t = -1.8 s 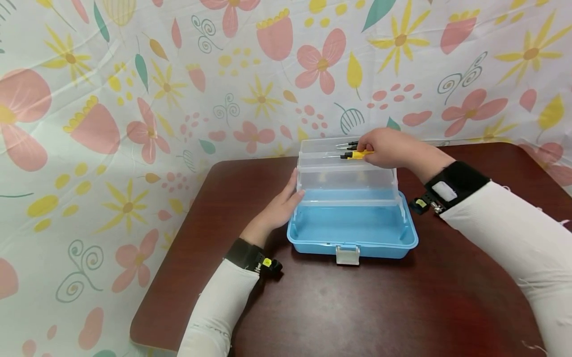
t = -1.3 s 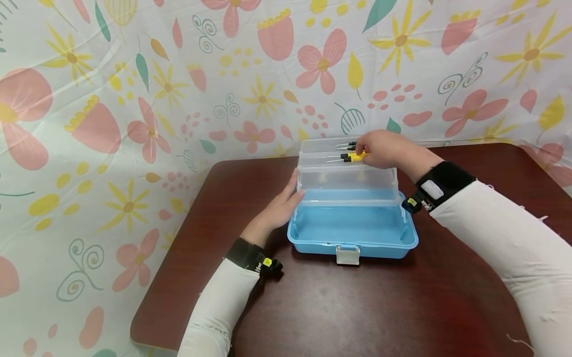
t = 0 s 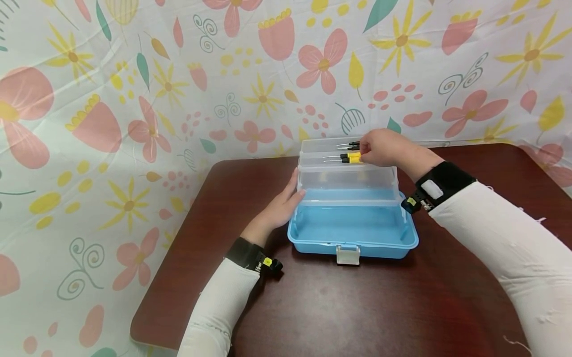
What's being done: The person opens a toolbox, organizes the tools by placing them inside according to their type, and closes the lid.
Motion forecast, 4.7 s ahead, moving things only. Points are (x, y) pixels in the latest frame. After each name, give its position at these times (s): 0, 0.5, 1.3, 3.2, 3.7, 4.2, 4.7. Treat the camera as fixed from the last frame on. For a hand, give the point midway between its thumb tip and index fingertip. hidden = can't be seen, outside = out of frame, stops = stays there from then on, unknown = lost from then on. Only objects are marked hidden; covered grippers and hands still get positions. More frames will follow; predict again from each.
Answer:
yellow-handled screwdriver: hidden hidden (493, 208) hidden (489, 189) (477, 180) (454, 171)
right hand: (370, 159) (385, 159) (486, 192) unknown

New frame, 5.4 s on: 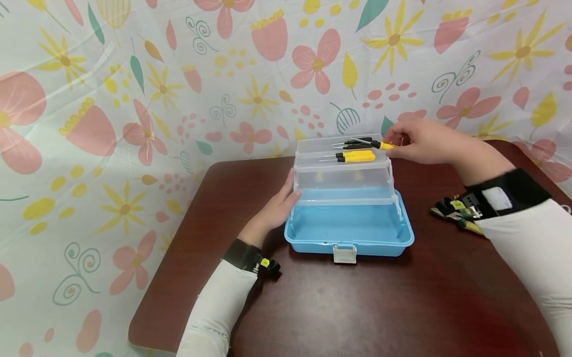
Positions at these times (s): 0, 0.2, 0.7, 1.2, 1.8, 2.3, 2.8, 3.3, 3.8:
yellow-handled screwdriver: (383, 146) (370, 146) (349, 155) (347, 158) stops
right hand: (394, 151) (381, 151) (360, 158) (357, 159) (360, 161) (360, 162) (361, 161) (365, 158) (403, 169)

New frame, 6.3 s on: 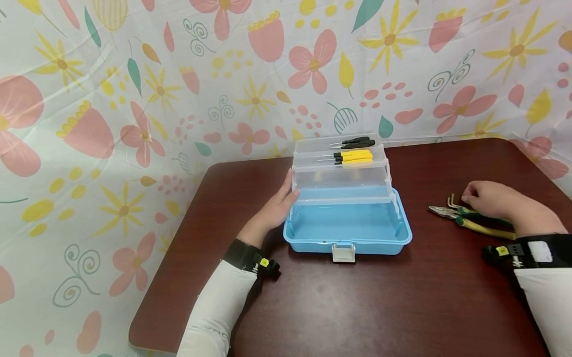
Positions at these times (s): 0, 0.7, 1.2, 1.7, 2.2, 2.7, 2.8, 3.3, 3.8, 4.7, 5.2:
large brass hex key: hidden (449, 177) (426, 181) (405, 193) (385, 199) (364, 193) (357, 185) hidden hidden hidden hidden

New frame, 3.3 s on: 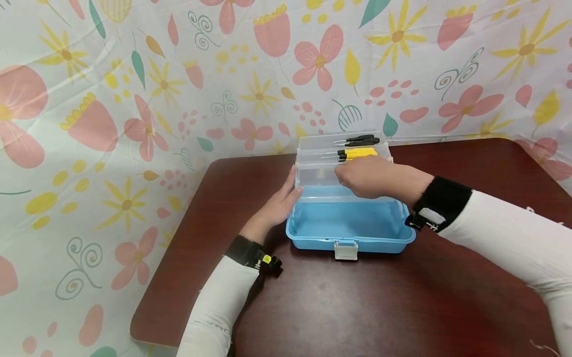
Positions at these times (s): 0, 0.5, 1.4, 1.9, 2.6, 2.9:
right hand: (353, 185) (348, 181) (341, 182) (339, 182) (347, 180) (374, 171)

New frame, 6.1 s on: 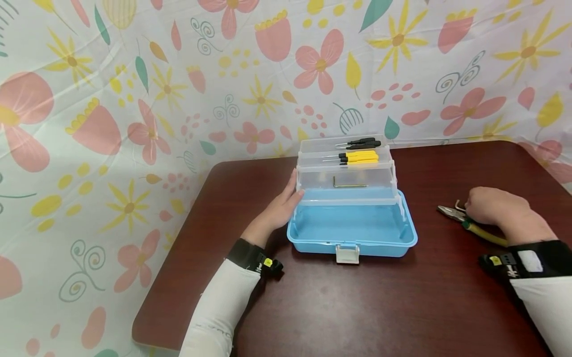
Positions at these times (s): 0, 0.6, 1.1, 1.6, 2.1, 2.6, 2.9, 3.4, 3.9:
medium brass hex key: hidden (460, 190) (429, 188) (378, 191) (338, 186) hidden hidden hidden hidden

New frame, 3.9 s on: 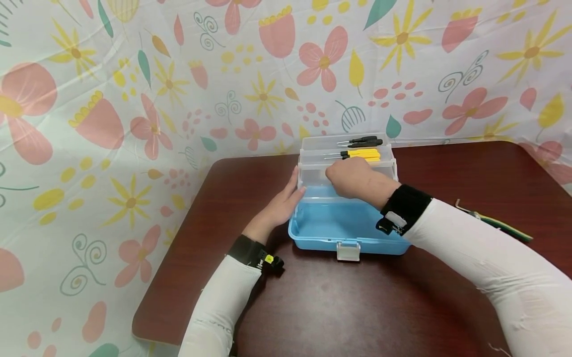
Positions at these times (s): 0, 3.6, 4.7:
small brass hex key: (464, 209) hidden (450, 173)

